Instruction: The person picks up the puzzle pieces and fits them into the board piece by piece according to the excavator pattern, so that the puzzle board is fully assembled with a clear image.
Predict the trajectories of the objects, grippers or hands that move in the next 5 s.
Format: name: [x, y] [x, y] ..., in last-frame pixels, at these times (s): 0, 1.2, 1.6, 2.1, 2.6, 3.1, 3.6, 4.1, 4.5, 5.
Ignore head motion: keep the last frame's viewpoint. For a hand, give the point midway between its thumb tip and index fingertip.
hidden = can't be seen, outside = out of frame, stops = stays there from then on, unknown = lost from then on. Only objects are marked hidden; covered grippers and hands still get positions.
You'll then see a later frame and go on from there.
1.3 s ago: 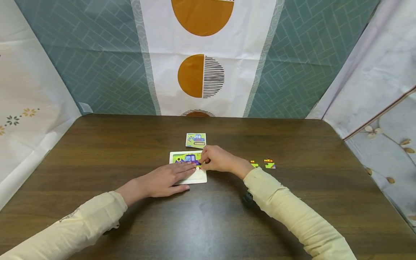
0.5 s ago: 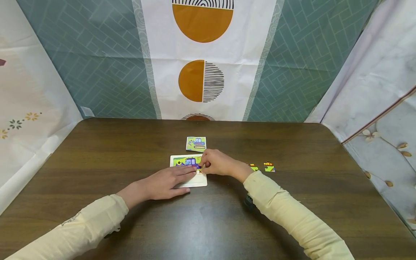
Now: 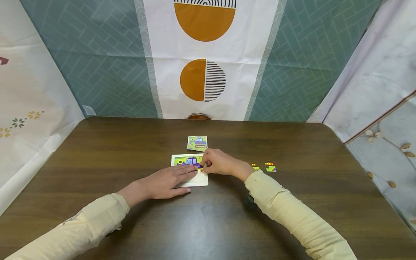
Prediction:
green puzzle piece with blue corner: hidden hidden [233, 170] [232, 168] [231, 168] [227, 166] [220, 162] [209, 165] [203, 167] [190, 175]
left hand: [191, 182] [178, 176] stops
right hand: [200, 169] [201, 167] [214, 162] [228, 165] [229, 169] [224, 168] [217, 163] [206, 166] [200, 169] [187, 177]

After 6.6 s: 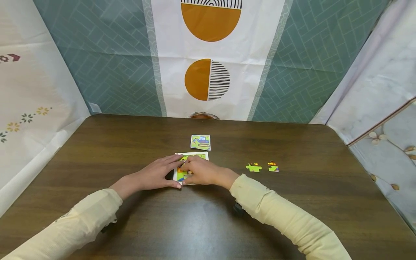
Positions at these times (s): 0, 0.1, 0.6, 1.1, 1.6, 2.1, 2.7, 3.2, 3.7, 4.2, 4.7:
left hand: [181, 173] [180, 175] [178, 186] [177, 186] [177, 186] [176, 186] stops
right hand: [179, 177] [179, 176] [180, 176] [180, 175] [180, 176] [180, 177] [182, 175] [182, 175] [186, 174] [201, 166] [217, 162]

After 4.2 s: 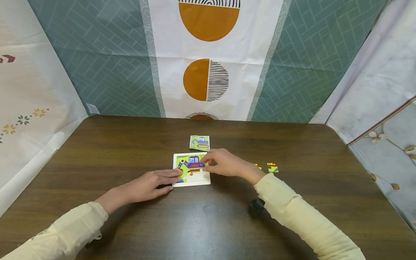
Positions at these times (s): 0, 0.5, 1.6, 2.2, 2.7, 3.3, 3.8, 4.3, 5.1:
green puzzle piece with side tab: [257, 167] hidden [253, 168] [254, 168] [253, 168] [246, 166] [236, 165] [225, 166] [208, 170]
right hand: [200, 167] [217, 163] [251, 166] [252, 170] [250, 170] [244, 168] [233, 167] [222, 167] [205, 173]

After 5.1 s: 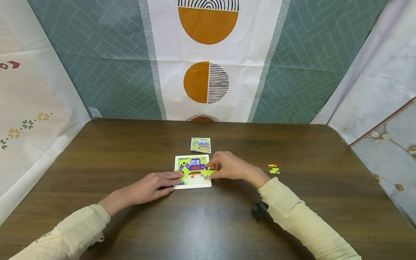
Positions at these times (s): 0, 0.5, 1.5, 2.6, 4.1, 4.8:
green puzzle piece with side tab: [209, 172] [201, 175] [192, 179] stops
left hand: [176, 186] [176, 186] [176, 186] [180, 188] [187, 193] [187, 192]
right hand: [206, 174] [199, 179] [190, 183] [189, 182] [194, 180] [194, 180]

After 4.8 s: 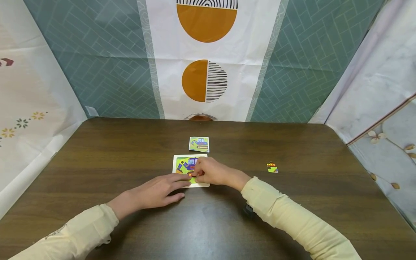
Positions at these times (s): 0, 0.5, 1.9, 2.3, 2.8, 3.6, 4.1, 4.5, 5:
right hand: [192, 180] [193, 179] [205, 165] [218, 161] [231, 159] [258, 159] [269, 164] [270, 166] [270, 167]

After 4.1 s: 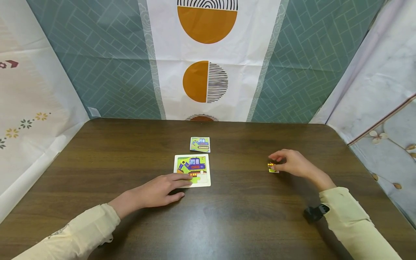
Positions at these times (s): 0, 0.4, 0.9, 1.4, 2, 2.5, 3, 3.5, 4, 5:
green puzzle piece with orange track and gray corner: [273, 168] [273, 168] [273, 167] [273, 167] [269, 166] [258, 164] [246, 162] [233, 163] [221, 166] [204, 173]
right hand: [269, 164] [271, 167] [271, 167] [270, 167] [267, 166] [257, 164] [244, 163] [232, 164] [219, 166] [202, 175]

